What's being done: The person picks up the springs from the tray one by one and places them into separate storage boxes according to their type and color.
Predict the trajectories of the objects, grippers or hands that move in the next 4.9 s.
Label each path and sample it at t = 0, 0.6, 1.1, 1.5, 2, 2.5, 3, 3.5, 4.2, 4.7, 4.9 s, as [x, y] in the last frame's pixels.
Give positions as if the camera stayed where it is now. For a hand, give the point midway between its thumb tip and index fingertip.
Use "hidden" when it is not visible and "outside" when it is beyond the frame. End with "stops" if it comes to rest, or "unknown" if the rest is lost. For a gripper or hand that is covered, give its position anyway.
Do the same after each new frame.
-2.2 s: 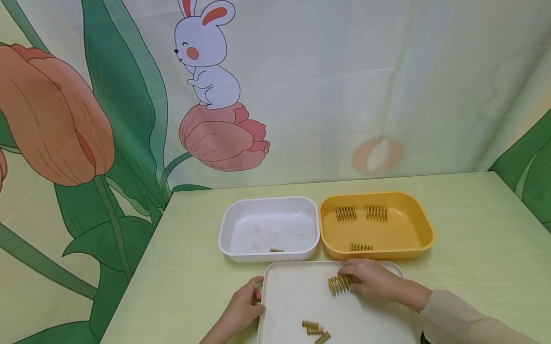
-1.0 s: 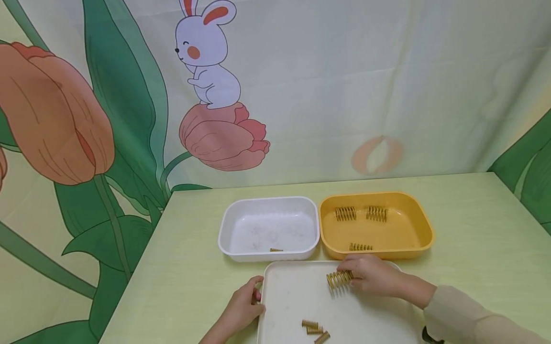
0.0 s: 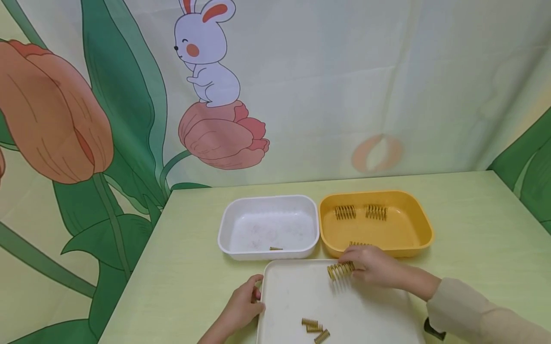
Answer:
large brass spring: [340, 270] [341, 265] [341, 259] [342, 255] [343, 249] [344, 245] [345, 242] [346, 237] [346, 233] stops
right hand: [331, 258] [331, 251] [332, 246] [332, 244] [334, 239] [334, 236] [335, 233] [336, 230] [336, 225] stops

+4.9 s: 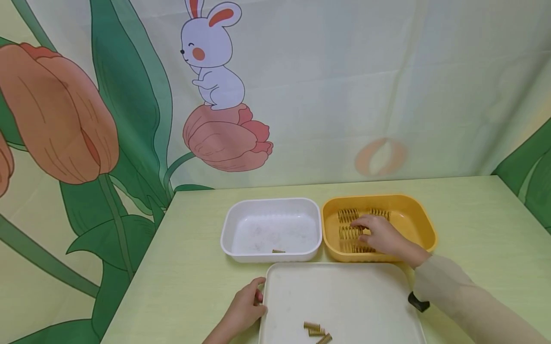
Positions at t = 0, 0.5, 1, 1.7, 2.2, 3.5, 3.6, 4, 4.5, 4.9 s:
right hand: [339, 225] [339, 223] [338, 224] [338, 226] [339, 224] [348, 226] [348, 227] [348, 230] [352, 236] [353, 242]

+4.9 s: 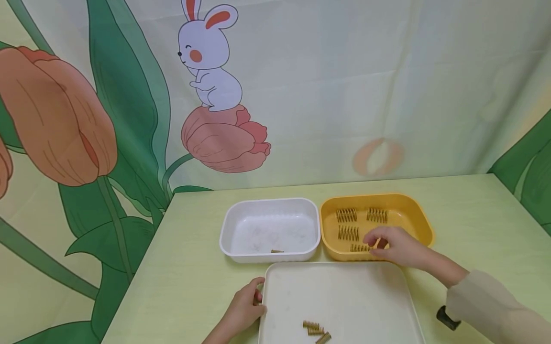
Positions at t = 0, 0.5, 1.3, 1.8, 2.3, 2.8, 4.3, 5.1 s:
left hand: [259, 280] [259, 280] [259, 280] [259, 280] [259, 280] [259, 280] [260, 279] [281, 286]
right hand: [351, 241] [355, 248] [363, 260] [369, 267] [374, 265] [378, 266] [382, 270] [382, 270]

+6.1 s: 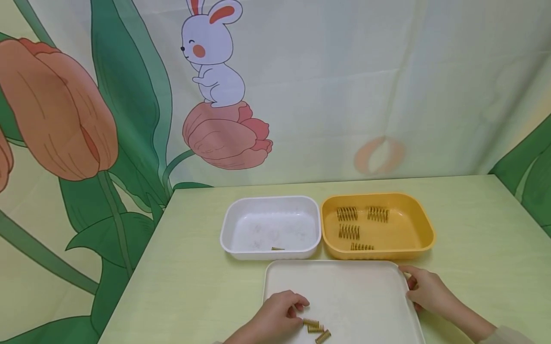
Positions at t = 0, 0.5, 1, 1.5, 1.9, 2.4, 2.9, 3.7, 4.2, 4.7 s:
small brass spring: [312, 323] [312, 323] [311, 323] [310, 322] [309, 314] [306, 306] [301, 301] [298, 295] [298, 291] [297, 284]
left hand: [295, 297] [299, 300] [299, 305] [298, 304] [295, 297] [294, 291] [290, 287] [287, 282] [286, 278] [286, 271]

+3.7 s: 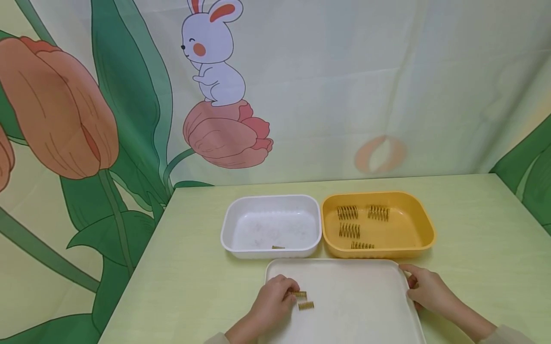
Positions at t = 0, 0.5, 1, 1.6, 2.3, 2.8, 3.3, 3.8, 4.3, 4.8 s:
small brass spring: [299, 293] [298, 289] [298, 283] [297, 271] [294, 255] [293, 248] [291, 241] [288, 235] [287, 232] [287, 229]
left hand: [288, 281] [287, 276] [286, 270] [287, 260] [284, 248] [283, 240] [281, 233] [279, 229] [279, 226] [279, 223]

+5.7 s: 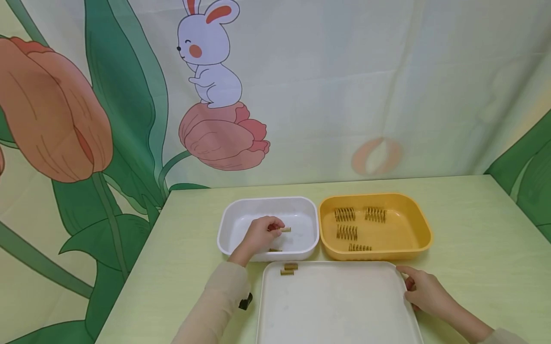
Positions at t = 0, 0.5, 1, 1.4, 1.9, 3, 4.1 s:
small brass spring: [284, 230] [284, 231] [284, 232] [284, 233] [282, 237] [282, 242] [282, 242]
left hand: [276, 224] [276, 225] [275, 225] [276, 227] [274, 229] [272, 226] [275, 235]

